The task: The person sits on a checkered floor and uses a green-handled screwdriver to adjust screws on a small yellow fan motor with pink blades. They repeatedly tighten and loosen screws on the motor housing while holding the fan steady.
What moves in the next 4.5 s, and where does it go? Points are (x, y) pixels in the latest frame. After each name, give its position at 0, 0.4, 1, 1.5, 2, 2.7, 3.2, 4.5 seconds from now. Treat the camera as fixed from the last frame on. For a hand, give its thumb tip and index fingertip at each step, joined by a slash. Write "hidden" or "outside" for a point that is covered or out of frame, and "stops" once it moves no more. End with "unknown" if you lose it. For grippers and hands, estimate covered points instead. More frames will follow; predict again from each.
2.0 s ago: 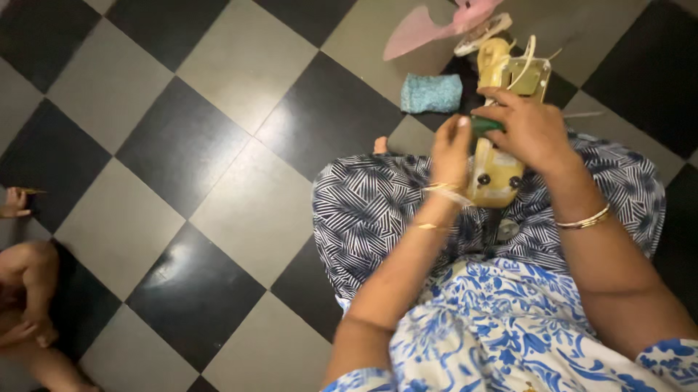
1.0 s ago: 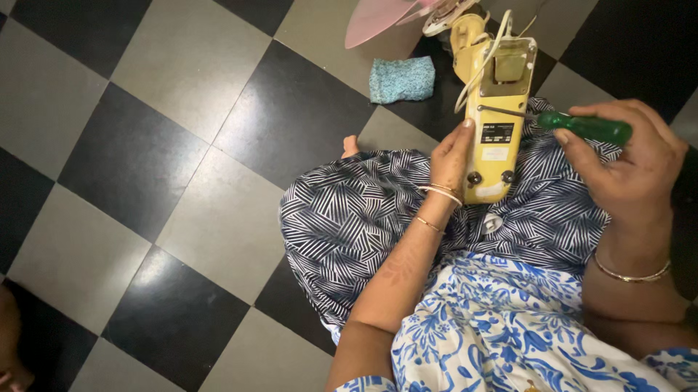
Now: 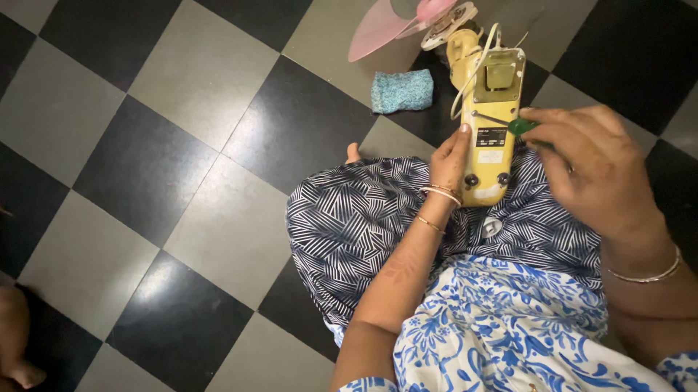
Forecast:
green-handled screwdriver: (517, 126) (511, 124) (506, 123) (504, 129) (506, 130) (516, 119) (508, 134) (502, 130)
left hand: (465, 129)/(472, 129) (467, 129)/(473, 129) (479, 127)/(482, 114) (478, 128)/(481, 110) (483, 129)/(489, 110) (481, 127)/(476, 106) (478, 131)/(452, 102) (492, 137)/(440, 101)
right hand: (533, 141)/(532, 128) (545, 140)/(529, 108) (547, 141)/(525, 131) (534, 140)/(529, 133) (526, 147)/(520, 140) (535, 142)/(571, 127) (525, 165)/(550, 137) (538, 152)/(520, 139)

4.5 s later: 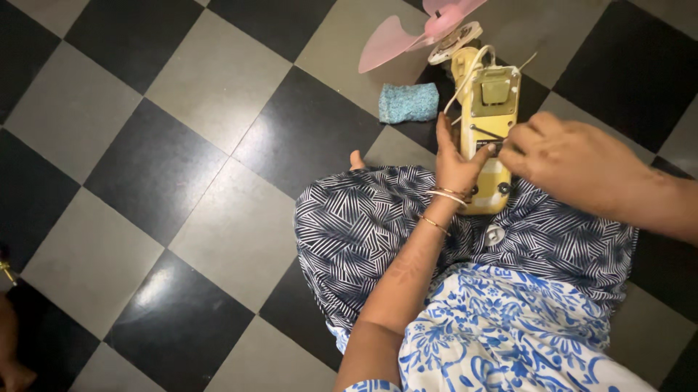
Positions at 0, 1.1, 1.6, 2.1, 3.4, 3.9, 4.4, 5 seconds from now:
yellow fan with pink blades: (487, 111) (499, 111) (497, 112) (499, 115) (504, 112) (500, 113) (509, 117) (509, 112)
green-handled screwdriver: (503, 138) (504, 132) (517, 134) (503, 137) (520, 134) (542, 131) (519, 140) (517, 128)
left hand: (493, 147)/(442, 112) (504, 153)/(475, 119) (502, 152)/(472, 119) (501, 154)/(473, 121) (508, 153)/(479, 121) (509, 153)/(479, 123) (514, 158)/(487, 124) (516, 154)/(488, 120)
right hand: (538, 160)/(520, 147) (531, 140)/(530, 129) (539, 149)/(551, 143) (526, 151)/(535, 136) (551, 150)/(554, 143) (547, 144)/(572, 133) (550, 150)/(549, 134) (553, 144)/(548, 128)

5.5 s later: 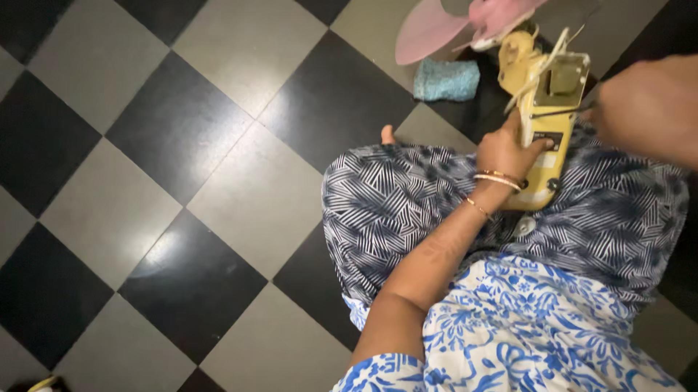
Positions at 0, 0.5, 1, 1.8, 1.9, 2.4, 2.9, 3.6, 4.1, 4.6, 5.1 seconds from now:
yellow fan with pink blades: (549, 98) (534, 84) (484, 93) (452, 102) (455, 103) (466, 99) (463, 100) (467, 100) (476, 96) (468, 90) (466, 96)
green-handled screwdriver: (581, 109) (583, 110) (561, 121) (552, 125) (556, 128) (553, 134) (529, 122) (519, 107) (555, 102) (530, 105) (540, 109)
left hand: (550, 143)/(521, 112) (550, 128)/(541, 123) (515, 129)/(493, 131) (498, 136)/(455, 125) (497, 143)/(456, 128) (507, 137)/(460, 122) (504, 139)/(461, 125) (507, 138)/(463, 128) (514, 137)/(464, 124) (509, 129)/(458, 123) (506, 128)/(461, 119)
right hand: (592, 126)/(616, 123) (584, 120)/(610, 114) (556, 135)/(573, 119) (551, 138)/(559, 118) (558, 140)/(565, 121) (555, 142)/(564, 125) (564, 131)/(542, 112) (552, 104)/(553, 96) (543, 114)/(559, 95) (540, 120)/(554, 104) (540, 118)/(557, 104)

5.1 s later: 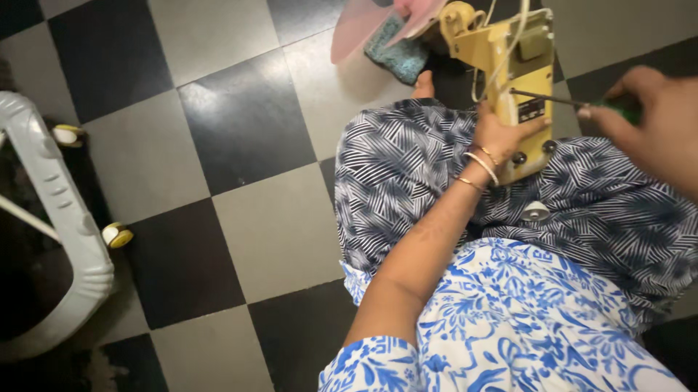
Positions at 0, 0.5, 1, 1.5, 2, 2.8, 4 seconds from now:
green-handled screwdriver: (594, 107) (635, 199) (656, 179) (681, 183) (633, 187) (616, 180) (618, 166)
right hand: (591, 117)/(616, 106) (630, 210)/(644, 200) (659, 186)/(675, 173) (680, 191)/(684, 179) (638, 197)/(648, 190) (636, 199)/(633, 176) (620, 184)/(640, 174)

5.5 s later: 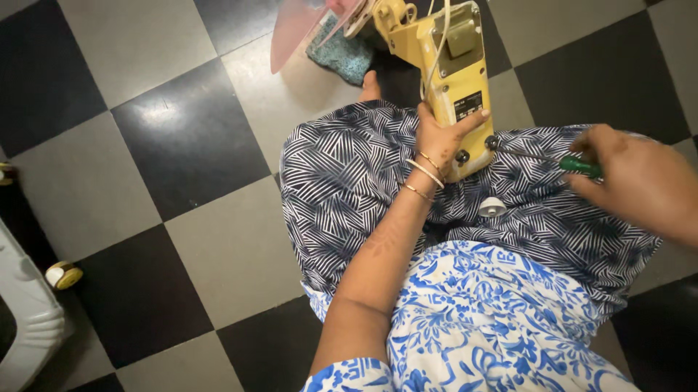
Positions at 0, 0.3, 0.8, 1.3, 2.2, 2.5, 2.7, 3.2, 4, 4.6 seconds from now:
yellow fan with pink blades: (449, 68) (447, 67) (443, 66) (450, 65) (448, 67) (450, 69) (451, 68) (449, 66) (450, 69) (438, 78)
green-handled screwdriver: (567, 163) (550, 164) (559, 153) (546, 154) (567, 167) (557, 157) (549, 163) (572, 169) (558, 155) (553, 169)
right hand: (565, 174)/(588, 147) (581, 174)/(574, 151) (568, 162)/(588, 153) (544, 163)/(576, 157) (558, 182)/(573, 152) (588, 176)/(569, 149) (564, 181)/(565, 160) (576, 181)/(584, 161) (550, 171)/(571, 153) (573, 186)/(574, 157)

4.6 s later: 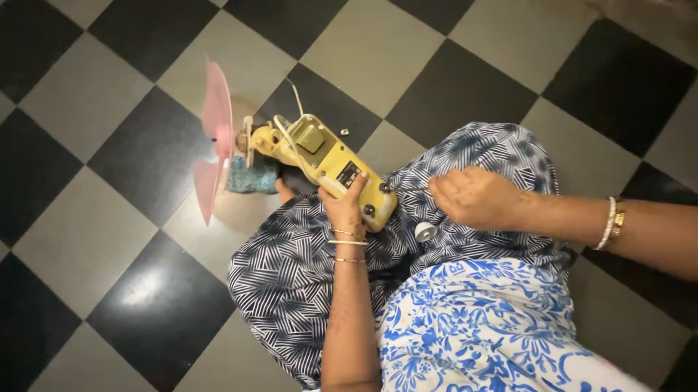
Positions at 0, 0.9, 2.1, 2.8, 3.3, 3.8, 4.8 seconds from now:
yellow fan with pink blades: (316, 158) (318, 158) (318, 148) (318, 150) (320, 149) (321, 141) (324, 145)
green-handled screwdriver: (428, 191) (412, 180) (448, 193) (444, 178) (444, 176) (456, 173) (450, 170)
left hand: (363, 174)/(338, 175) (364, 178)/(338, 181) (381, 174)/(309, 179) (384, 181)/(313, 182) (384, 179)/(318, 181) (379, 173)/(313, 177) (364, 171)/(321, 179)
right hand: (450, 196)/(435, 175) (437, 186)/(435, 177) (454, 203)/(448, 186) (448, 186)/(444, 170) (448, 183)/(452, 172) (470, 176)/(476, 167) (460, 166)/(472, 161)

